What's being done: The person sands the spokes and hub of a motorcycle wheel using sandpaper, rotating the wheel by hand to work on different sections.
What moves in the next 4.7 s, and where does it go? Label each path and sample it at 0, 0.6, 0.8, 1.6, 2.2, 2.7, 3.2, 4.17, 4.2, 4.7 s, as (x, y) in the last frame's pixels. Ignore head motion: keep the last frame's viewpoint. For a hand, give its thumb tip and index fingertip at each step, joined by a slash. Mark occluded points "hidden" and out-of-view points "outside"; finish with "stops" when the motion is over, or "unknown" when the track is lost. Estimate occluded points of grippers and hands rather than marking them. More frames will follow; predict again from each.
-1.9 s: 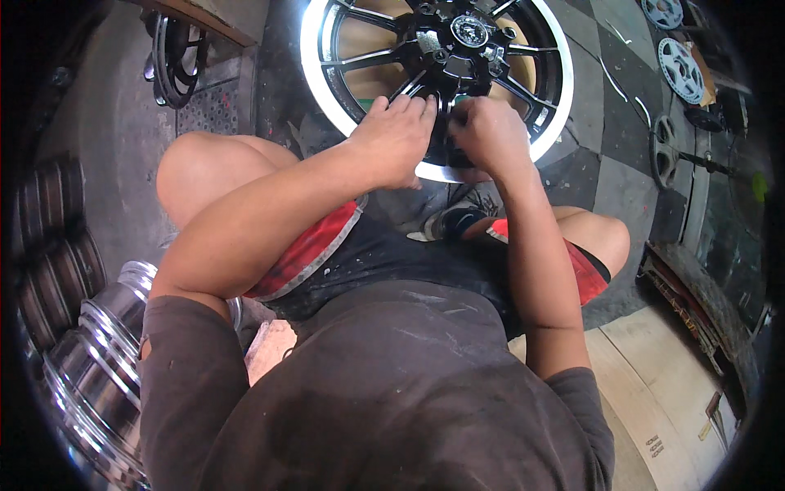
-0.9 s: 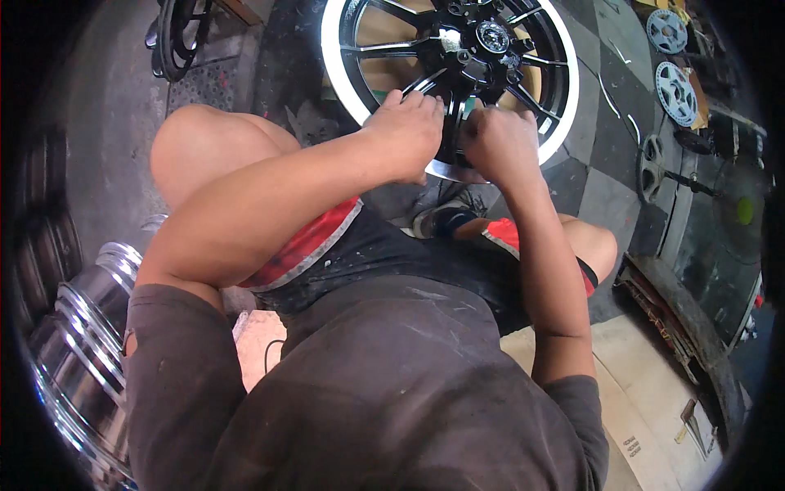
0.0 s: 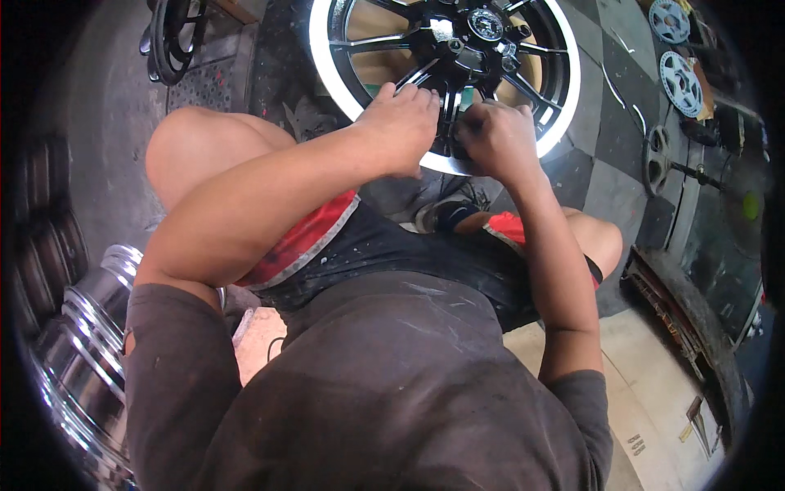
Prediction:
small dark piece of sandpaper: (461, 128) (454, 147) (457, 153) (468, 78) (451, 75) (449, 75) (451, 78) (448, 84) (447, 83) (437, 111)
left hand: (410, 163)/(433, 94) (409, 169)/(429, 96) (409, 165)/(430, 94) (457, 90)/(455, 78) (434, 80)/(435, 71) (426, 81)/(431, 71) (426, 85)/(429, 78) (416, 96)/(421, 88) (415, 97)/(420, 89) (414, 111)/(409, 103)
right hand: (464, 128)/(471, 127) (465, 151)/(469, 139) (466, 159)/(472, 149) (484, 75)/(483, 72) (460, 79)/(463, 76) (458, 79)/(463, 77) (459, 84)/(462, 80) (457, 93)/(458, 89) (456, 94)/(456, 91) (457, 115)/(451, 111)

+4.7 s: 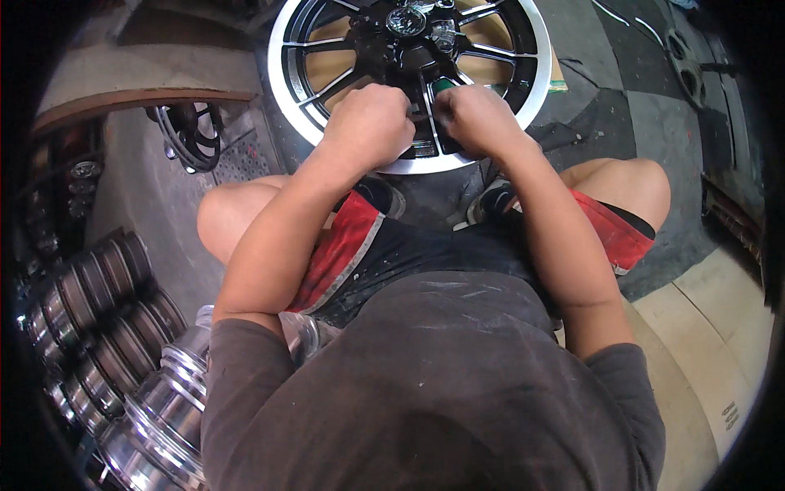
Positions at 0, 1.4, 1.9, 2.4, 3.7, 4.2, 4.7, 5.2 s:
small dark piece of sandpaper: (424, 113) (425, 89) (421, 69) (555, 49) (425, 94) (437, 96) (439, 110) (441, 124)
left hand: (400, 123)/(397, 117) (399, 111)/(395, 106) (396, 86)/(395, 79) (408, 107)/(426, 86) (412, 100)/(411, 93) (419, 101)/(419, 93) (419, 114)/(421, 106) (420, 131)/(423, 124)
right hand: (446, 108)/(441, 107) (435, 92)/(438, 89) (449, 74)/(450, 72) (572, 9)/outside (439, 93)/(441, 87) (445, 103)/(446, 93) (445, 113)/(448, 108) (451, 133)/(451, 124)

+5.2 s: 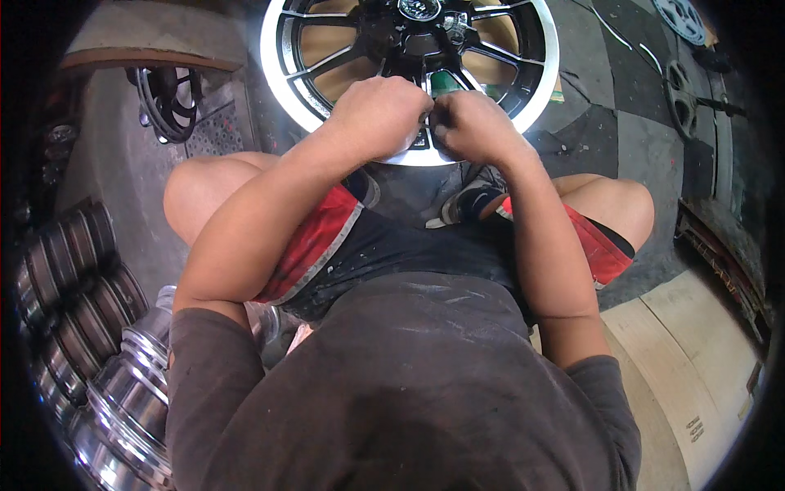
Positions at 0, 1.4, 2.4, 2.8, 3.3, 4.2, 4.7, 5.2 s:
small dark piece of sandpaper: (432, 118) (430, 137) (487, 47) (522, 30) (526, 40) (464, 63) (453, 73) (449, 75)
left hand: (410, 122)/(414, 115) (411, 139)/(411, 132) (419, 95)/(430, 84) (401, 140)/(413, 139) (417, 172)/(442, 138) (413, 106)/(409, 72) (438, 170)/(426, 57) unknown
right hand: (441, 128)/(442, 119) (447, 147)/(443, 139) (493, 50)/(477, 61) (512, 40)/(505, 61) (521, 46)/(513, 49) (476, 67)/(475, 60) (453, 75)/(462, 73) (452, 74)/(463, 73)

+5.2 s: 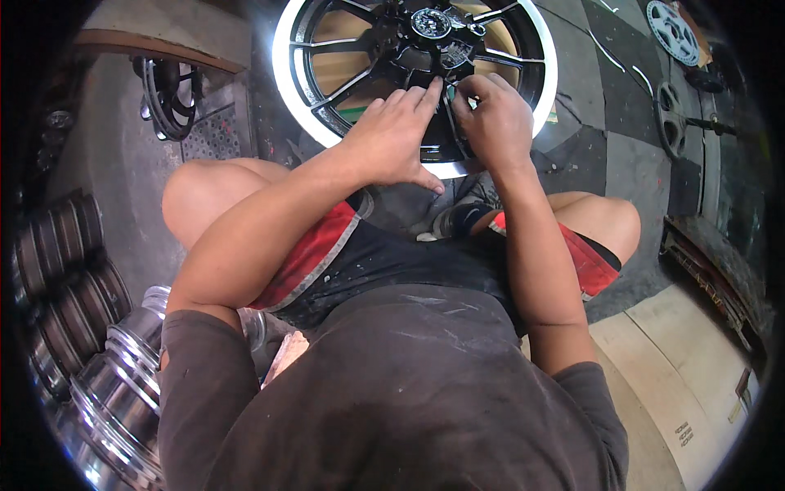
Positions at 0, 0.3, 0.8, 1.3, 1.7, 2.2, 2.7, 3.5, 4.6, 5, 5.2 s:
small dark piece of sandpaper: (453, 93) (453, 93) (451, 100) (452, 93) (449, 97) (449, 102) (477, 106) (499, 109) (451, 91) (451, 89) (453, 101)
right hand: (456, 92)/(466, 92) (456, 92)/(466, 94) (453, 102)/(460, 99) (454, 95)/(460, 91) (454, 97)/(463, 96) (452, 102)/(456, 97) (480, 109)/(479, 102) (500, 113)/(501, 107) (456, 93)/(459, 91) (455, 90)/(455, 86) (455, 96)/(456, 93)

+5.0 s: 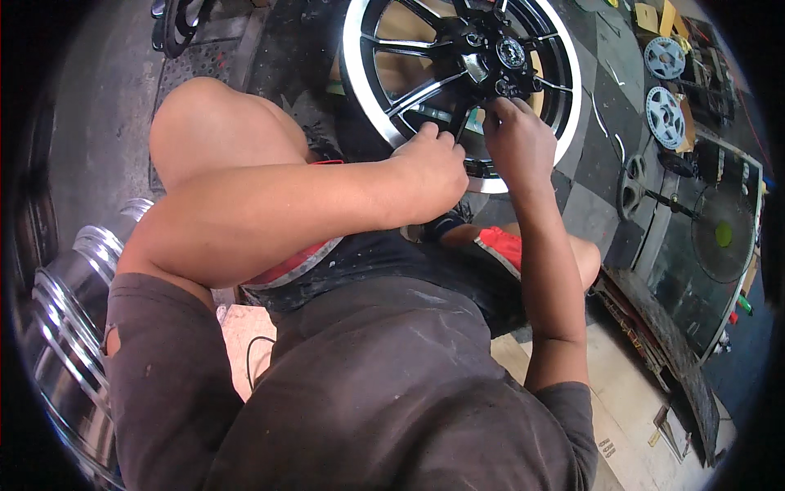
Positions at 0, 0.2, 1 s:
left hand: (435, 187)/(442, 172) (434, 188)/(442, 172) (417, 190)/(421, 170)

